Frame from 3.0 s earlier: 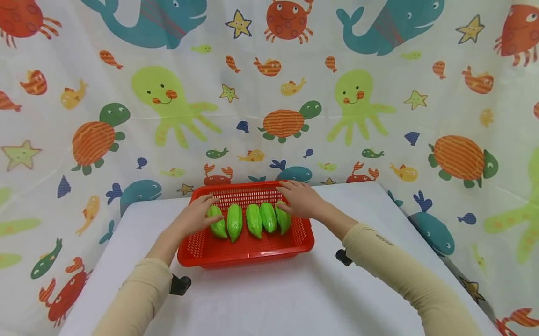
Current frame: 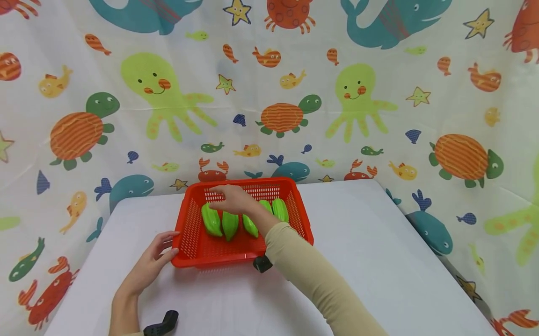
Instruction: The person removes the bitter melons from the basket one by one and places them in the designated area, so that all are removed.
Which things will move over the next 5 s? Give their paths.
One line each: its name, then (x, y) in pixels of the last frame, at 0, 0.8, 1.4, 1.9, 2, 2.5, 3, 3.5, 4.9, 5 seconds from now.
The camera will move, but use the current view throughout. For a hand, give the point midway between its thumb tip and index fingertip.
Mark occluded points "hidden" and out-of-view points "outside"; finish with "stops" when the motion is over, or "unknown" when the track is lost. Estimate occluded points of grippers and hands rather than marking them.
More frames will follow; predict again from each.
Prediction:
green bitter melon: (211, 220) (211, 220) (211, 220) (211, 220) (211, 220) (212, 222) (210, 222) (212, 217) (227, 183) (234, 178)
right hand: (203, 199) (200, 206) (200, 200) (202, 206) (202, 208) (201, 215) (198, 222) (196, 217) (216, 182) (222, 177)

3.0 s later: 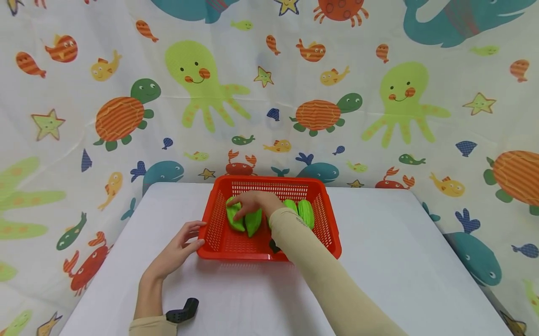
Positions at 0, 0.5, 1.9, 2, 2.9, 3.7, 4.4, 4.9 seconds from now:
green bitter melon: (235, 215) (237, 210) (256, 178) (263, 174) (331, 175) (347, 203) (344, 217) (344, 218)
right hand: (225, 213) (223, 208) (247, 176) (254, 171) (327, 170) (343, 197) (337, 211) (338, 212)

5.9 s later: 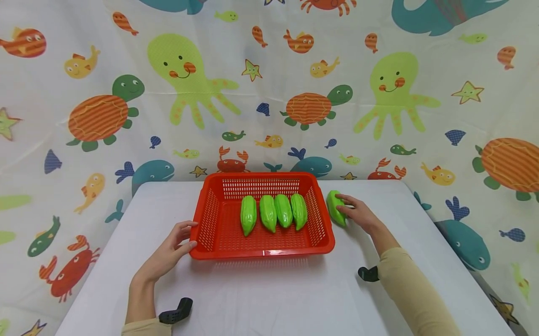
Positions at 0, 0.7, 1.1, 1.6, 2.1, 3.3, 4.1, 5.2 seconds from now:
right hand: (333, 202) (337, 200) (344, 193) unknown

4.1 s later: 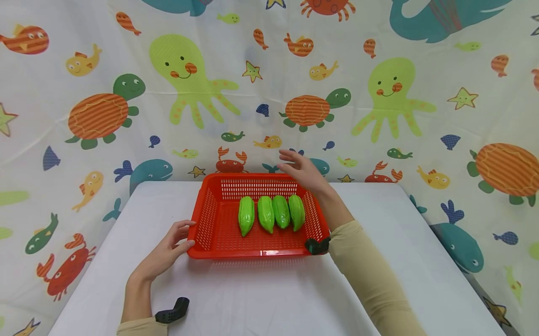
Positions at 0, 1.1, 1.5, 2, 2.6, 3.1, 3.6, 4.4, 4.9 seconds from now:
right hand: (274, 158) (246, 174) (244, 186) (240, 195) (237, 200) (235, 208) (233, 211) (234, 213) (232, 200)

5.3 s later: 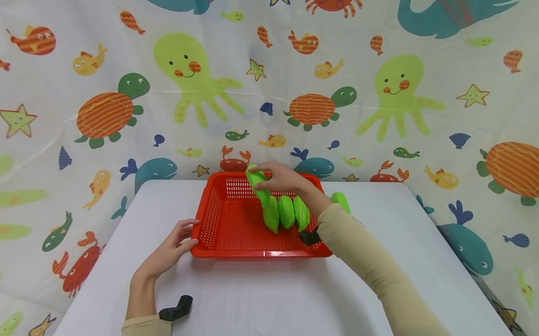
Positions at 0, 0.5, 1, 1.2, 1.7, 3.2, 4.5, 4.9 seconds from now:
green bitter melon: (259, 185) (288, 172) (314, 174) (324, 173) (348, 177) (356, 210) stops
right hand: (246, 180) (280, 165) (308, 167) (321, 165) (348, 168) (351, 203) (352, 202) (358, 194)

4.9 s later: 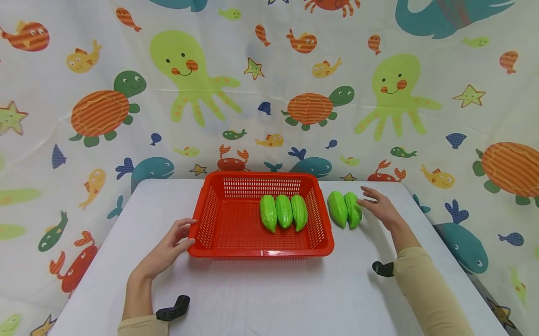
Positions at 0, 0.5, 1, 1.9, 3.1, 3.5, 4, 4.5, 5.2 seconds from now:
right hand: (356, 194) (356, 179) (346, 168) (319, 156) (281, 164) (275, 170) (268, 183) (263, 193) (261, 199)

